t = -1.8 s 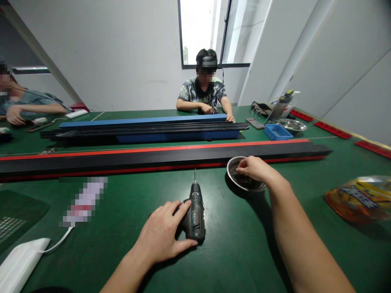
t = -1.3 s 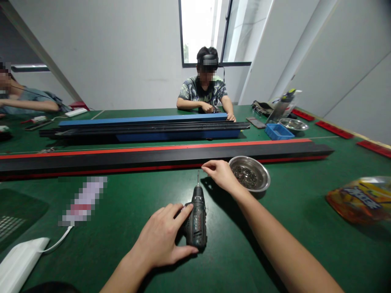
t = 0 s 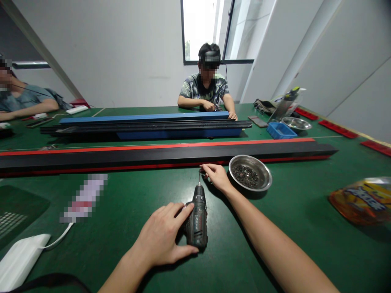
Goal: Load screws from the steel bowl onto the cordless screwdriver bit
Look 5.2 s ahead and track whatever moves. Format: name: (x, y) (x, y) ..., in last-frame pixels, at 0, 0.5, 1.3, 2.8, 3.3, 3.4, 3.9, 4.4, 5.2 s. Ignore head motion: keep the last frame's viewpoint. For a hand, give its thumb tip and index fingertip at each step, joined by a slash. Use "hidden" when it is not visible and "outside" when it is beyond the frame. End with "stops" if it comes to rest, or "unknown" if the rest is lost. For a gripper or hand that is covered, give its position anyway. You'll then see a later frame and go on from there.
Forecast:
black cordless screwdriver: (197, 221) (196, 210) (196, 209) (198, 220) stops
small dark screw: hidden hidden hidden (220, 164) (202, 168) stops
left hand: (194, 250)/(194, 206) (197, 232)/(193, 197) (196, 231)/(192, 196) (196, 249)/(193, 206) (197, 252)/(195, 207) stops
right hand: (202, 166)/(199, 169) (202, 168)/(200, 169) (218, 157)/(219, 165) (221, 163)/(219, 165) (203, 169)/(200, 168) (203, 169)/(201, 168) (205, 164)/(202, 170) stops

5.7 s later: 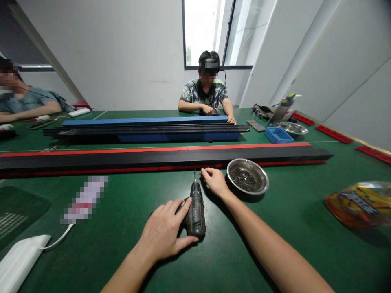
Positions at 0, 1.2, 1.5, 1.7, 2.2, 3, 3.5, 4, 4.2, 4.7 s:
black cordless screwdriver: (195, 214) (193, 210) (194, 213) (194, 217) (195, 222) stops
small dark screw: hidden hidden hidden (226, 165) (200, 170) stops
left hand: (195, 238)/(192, 200) (191, 232)/(189, 199) (190, 237)/(189, 202) (190, 242)/(190, 204) (192, 251)/(191, 207) stops
right hand: (202, 169)/(200, 177) (239, 182)/(238, 182) (237, 171)/(237, 174) (227, 164)/(227, 168) (201, 170)/(200, 172) (202, 171)/(200, 174) (201, 174)/(198, 174) (202, 174)/(198, 174) (202, 174)/(198, 172) (204, 175)/(199, 169)

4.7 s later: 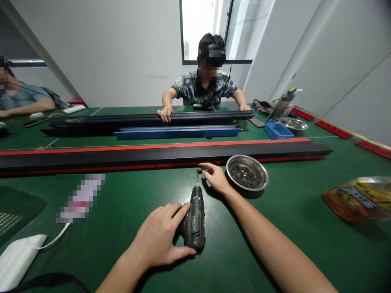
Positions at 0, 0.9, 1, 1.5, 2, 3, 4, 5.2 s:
black cordless screwdriver: (195, 221) (196, 221) (196, 221) (193, 208) (193, 207) (193, 216) (194, 221) (195, 223)
small dark screw: (198, 170) (197, 171) (197, 171) (191, 166) hidden hidden hidden hidden
small dark screw: hidden hidden hidden hidden hidden hidden (206, 164) (197, 171)
left hand: (192, 251)/(191, 206) (192, 252)/(191, 205) (193, 250)/(191, 205) (194, 230)/(188, 196) (194, 229)/(188, 195) (191, 242)/(189, 201) (191, 249)/(191, 205) (192, 255)/(192, 207)
right hand: (204, 172)/(198, 166) (201, 174)/(196, 171) (202, 172)/(196, 170) (202, 172)/(198, 170) (198, 174)/(195, 173) (245, 180)/(242, 176) (207, 164)/(205, 166) (199, 171)/(196, 172)

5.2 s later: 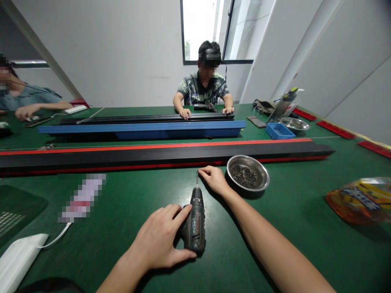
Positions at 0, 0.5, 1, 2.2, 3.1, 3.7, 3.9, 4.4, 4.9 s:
black cordless screwdriver: (195, 224) (195, 223) (195, 223) (195, 223) (195, 223) (195, 224) (195, 224) (194, 211) (193, 208)
left hand: (192, 256)/(192, 208) (192, 255)/(192, 208) (193, 255)/(193, 208) (193, 255)/(193, 207) (193, 255)/(193, 207) (193, 257)/(193, 206) (193, 257)/(194, 206) (194, 231)/(191, 197) (194, 229)/(190, 194)

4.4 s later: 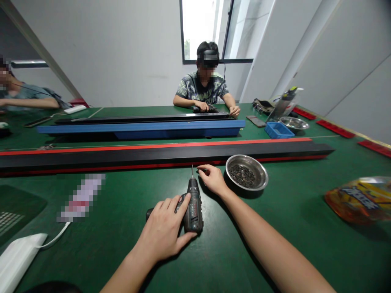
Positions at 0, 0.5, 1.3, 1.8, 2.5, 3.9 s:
black cordless screwdriver: (193, 210) (193, 208) (193, 212) (193, 215) (194, 220) (195, 220)
small dark screw: hidden hidden hidden hidden (207, 160) (197, 170)
left hand: (193, 231)/(191, 196) (193, 229)/(190, 193) (192, 237)/(190, 199) (191, 241)/(190, 200) (192, 250)/(192, 205) (192, 250)/(193, 204)
right hand: (200, 172)/(196, 169) (196, 174)/(194, 178) (237, 179)/(239, 179) (239, 169)/(240, 173) (208, 161)/(204, 162) (199, 170)/(196, 171)

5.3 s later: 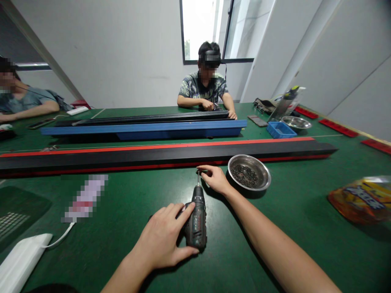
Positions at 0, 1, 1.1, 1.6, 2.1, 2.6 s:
black cordless screwdriver: (197, 221) (201, 198) (205, 200) (209, 200) (212, 201) (209, 207)
left hand: (195, 250)/(196, 205) (208, 224)/(207, 199) (209, 223)/(209, 198) unknown
right hand: (203, 174)/(196, 168) (196, 194)/(192, 192) (202, 195)/(198, 194) (247, 170)/(245, 171) (246, 171)/(245, 172) (242, 168)/(240, 169)

